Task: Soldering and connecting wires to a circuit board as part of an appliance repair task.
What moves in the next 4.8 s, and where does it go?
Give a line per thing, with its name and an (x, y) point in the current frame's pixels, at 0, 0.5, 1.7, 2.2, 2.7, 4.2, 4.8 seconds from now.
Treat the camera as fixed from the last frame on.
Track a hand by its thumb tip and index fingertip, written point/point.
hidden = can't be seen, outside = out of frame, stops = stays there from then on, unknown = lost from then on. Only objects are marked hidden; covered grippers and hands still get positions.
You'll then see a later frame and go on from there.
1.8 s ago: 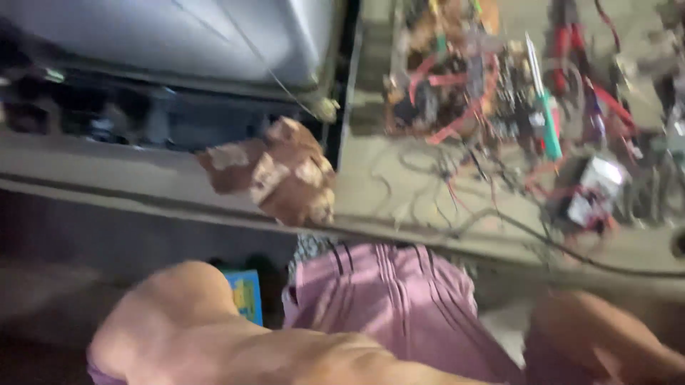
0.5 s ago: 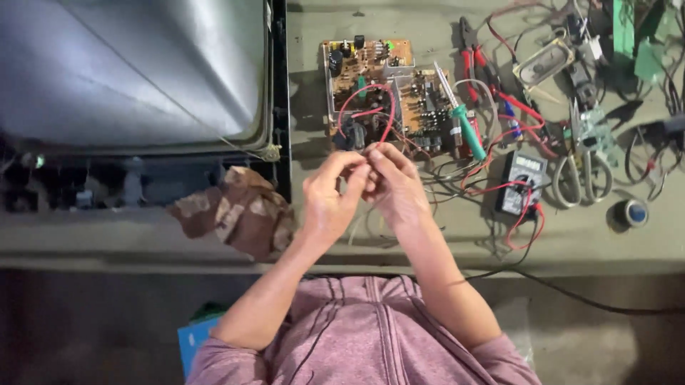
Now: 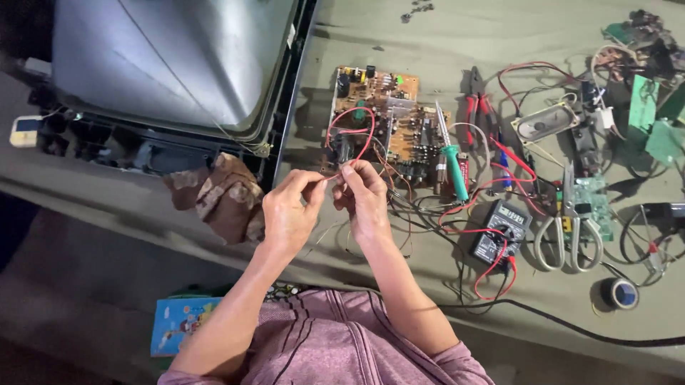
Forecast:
thick red wire: (372, 123) (348, 125) (327, 121) (330, 118) (322, 118) (320, 123) (309, 128)
left hand: (324, 180)/(324, 180) (306, 177)/(300, 185) (302, 181)/(302, 189) (296, 175)/(297, 175) (297, 173)/(298, 182) (301, 183)/(298, 193) (286, 177)/(289, 181)
right hand: (345, 167)/(343, 170) (328, 167)/(325, 170) (315, 175)/(314, 176) (318, 171)/(317, 174) (321, 174)/(319, 179) (312, 179)/(310, 183) (306, 181)/(299, 181)

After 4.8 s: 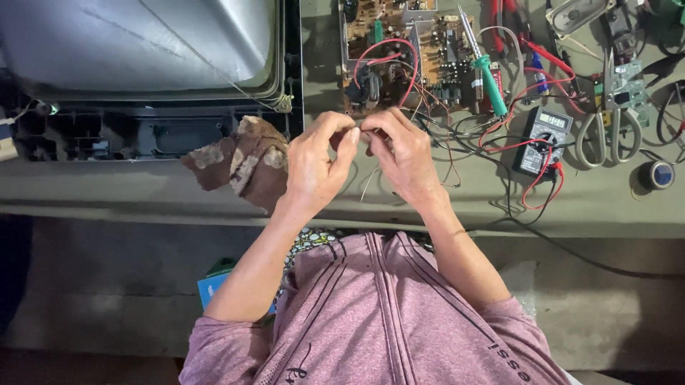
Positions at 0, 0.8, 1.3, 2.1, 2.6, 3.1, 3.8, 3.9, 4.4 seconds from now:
thick red wire: (414, 59) (408, 50) (408, 50) (411, 48) (408, 49) (410, 48) stops
left hand: (353, 129)/(356, 132) (352, 130)/(350, 133) (352, 128)/(350, 135) (353, 127)/(353, 131) (352, 129)/(351, 136) (357, 131)/(353, 122) (352, 120)/(350, 121) (350, 117)/(349, 119) (346, 116)/(342, 134)

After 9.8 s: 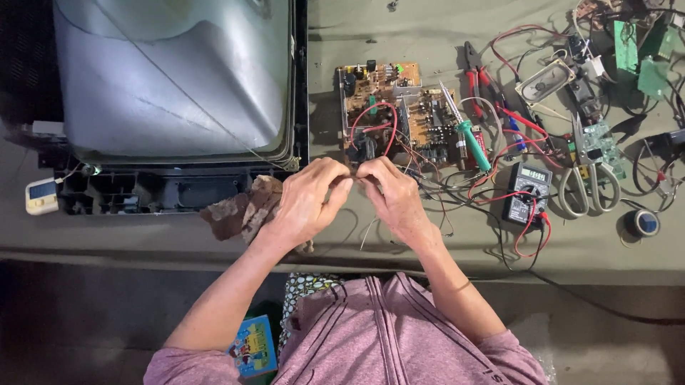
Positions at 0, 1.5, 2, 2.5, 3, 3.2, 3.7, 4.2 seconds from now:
left hand: (349, 180)/(346, 181) (347, 186)/(340, 198) (352, 190)/(339, 194) (347, 188)/(337, 197) (349, 185)/(335, 197) (342, 187)/(336, 195) (341, 188)/(339, 193) (338, 191)/(340, 191)
right hand: (362, 177)/(359, 177) (354, 189)/(354, 186) stops

